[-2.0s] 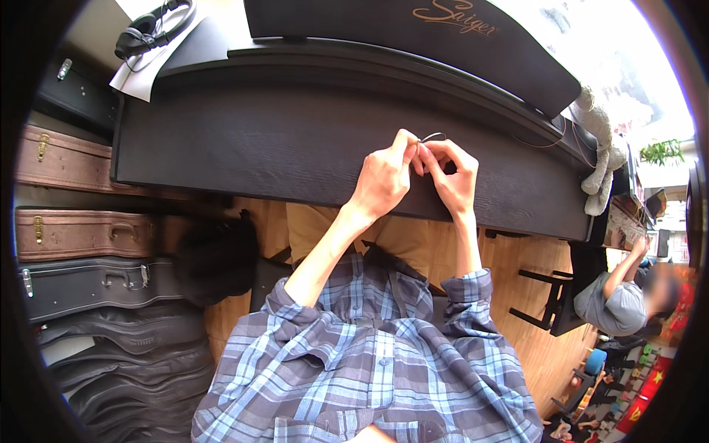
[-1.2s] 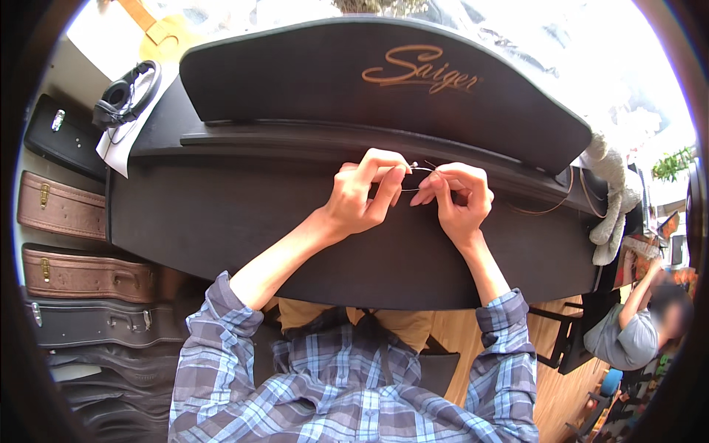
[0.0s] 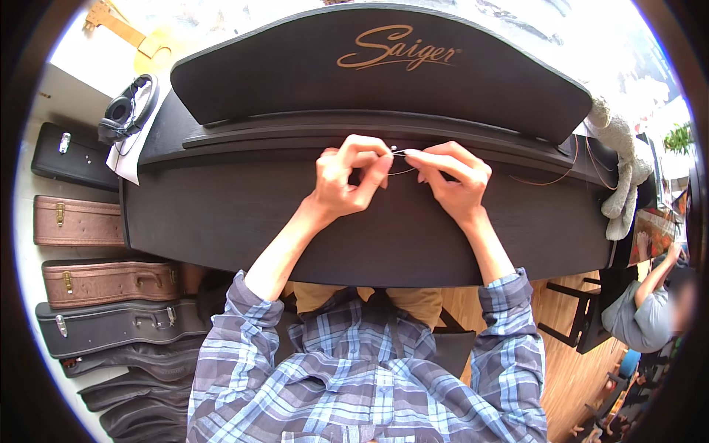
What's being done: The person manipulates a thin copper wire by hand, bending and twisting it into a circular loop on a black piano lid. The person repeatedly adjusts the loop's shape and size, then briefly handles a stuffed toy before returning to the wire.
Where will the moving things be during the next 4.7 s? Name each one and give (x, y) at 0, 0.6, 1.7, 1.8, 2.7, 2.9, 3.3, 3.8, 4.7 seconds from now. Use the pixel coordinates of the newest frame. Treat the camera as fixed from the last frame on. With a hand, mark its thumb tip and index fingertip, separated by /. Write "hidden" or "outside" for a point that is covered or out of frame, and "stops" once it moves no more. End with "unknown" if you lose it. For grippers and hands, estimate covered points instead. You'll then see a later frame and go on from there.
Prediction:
thin coiled metal wire: (399, 162) (399, 167) (392, 157) (395, 162) (397, 154) (392, 144) (396, 149) (410, 163) (402, 160)
left hand: (386, 155)/(383, 150) (385, 157)/(396, 146) (364, 147)/(368, 147) (375, 157)/(377, 154) (369, 142)/(376, 141) (357, 132)/(366, 135) (367, 150)/(375, 146) (391, 164)/(396, 160) (379, 156)/(382, 149)
right hand: (413, 159)/(408, 149) (412, 166)/(412, 162) (409, 176)/(407, 191) (414, 168)/(408, 178) (427, 159)/(427, 150) (432, 155)/(429, 146) (410, 165)/(397, 159) (428, 158)/(424, 148) (401, 179)/(423, 167)

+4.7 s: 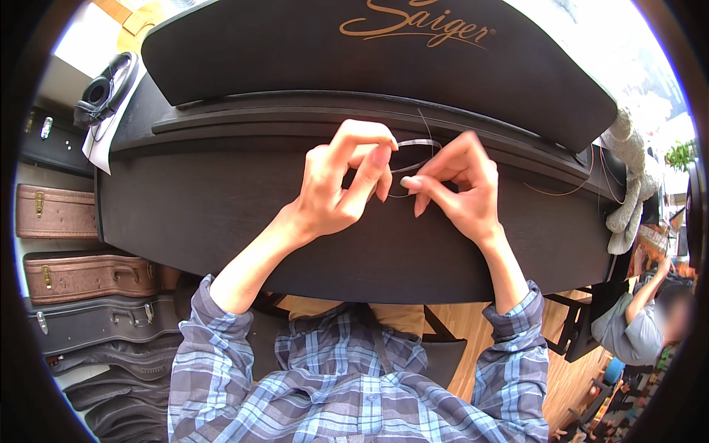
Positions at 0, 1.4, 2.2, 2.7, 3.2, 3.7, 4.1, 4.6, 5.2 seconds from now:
thin coiled metal wire: (412, 157) (410, 153) (405, 148) (413, 174) (422, 172) (417, 178) (416, 171) (423, 168) (409, 157)
left hand: (386, 151)/(391, 142) (375, 134)/(378, 139) (372, 149)/(378, 140) (395, 180)/(398, 180) (391, 184)/(408, 180) (387, 184)/(396, 185) (394, 177)/(390, 171) (398, 162)/(392, 169) (364, 119)/(376, 148)
right hand: (408, 180)/(435, 166) (424, 172)/(428, 164) (411, 190)/(411, 179) (424, 168)/(420, 158) (433, 168)/(441, 159) (429, 171)/(427, 168) (444, 159)/(437, 138) (459, 147)/(470, 123) (482, 161)/(475, 152)

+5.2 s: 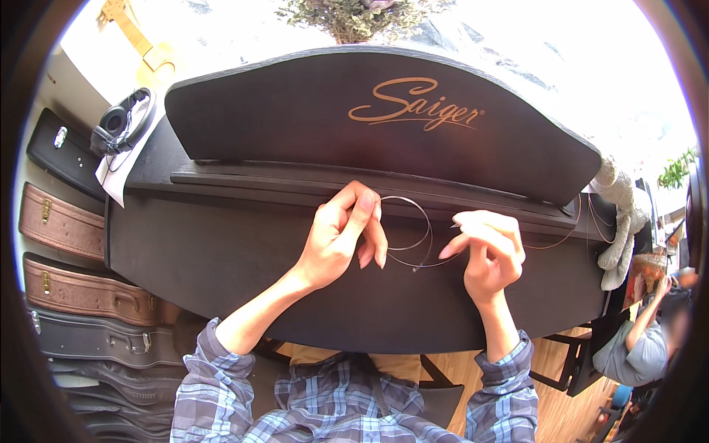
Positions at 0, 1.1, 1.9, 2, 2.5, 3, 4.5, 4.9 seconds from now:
thin coiled metal wire: (404, 227) (407, 235) (399, 260) (400, 258) (410, 241) stops
left hand: (365, 193)/(375, 218) (384, 232)/(388, 240) (390, 227)/(394, 237) (390, 227)/(394, 236) (389, 222)/(390, 233) (375, 204)/(376, 219) (376, 211)/(379, 219) (381, 210)/(384, 218)
right hand: (470, 227)/(463, 221) (434, 230)/(426, 221) (420, 257)/(403, 244) (422, 256)/(405, 244) (429, 238)/(440, 215) (481, 212)/(491, 192) (419, 258)/(426, 239) (443, 233)/(436, 224)

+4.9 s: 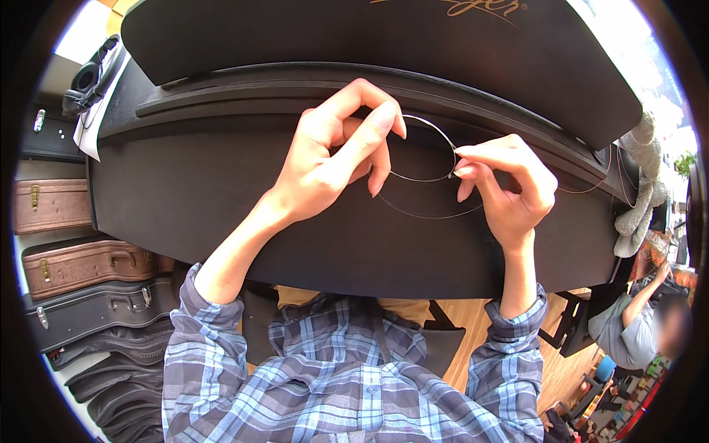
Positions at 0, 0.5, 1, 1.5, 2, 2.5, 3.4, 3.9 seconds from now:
thin coiled metal wire: (422, 155) (424, 153) (425, 141) (421, 145) (425, 151) (403, 138) (425, 158) (422, 157)
left hand: (389, 117)/(392, 129) (386, 111)/(393, 132) (387, 108)/(387, 128) (387, 110)/(387, 129) (394, 117)/(394, 131) (371, 93)/(381, 108) (389, 115)/(394, 133) (390, 111)/(393, 128)
right hand: (466, 156)/(460, 141) (443, 154)/(443, 133) (454, 151)/(471, 105) (442, 164)/(466, 119) (459, 151)/(457, 134) (464, 141)/(450, 123) (456, 144)/(438, 115) (448, 151)/(431, 116)

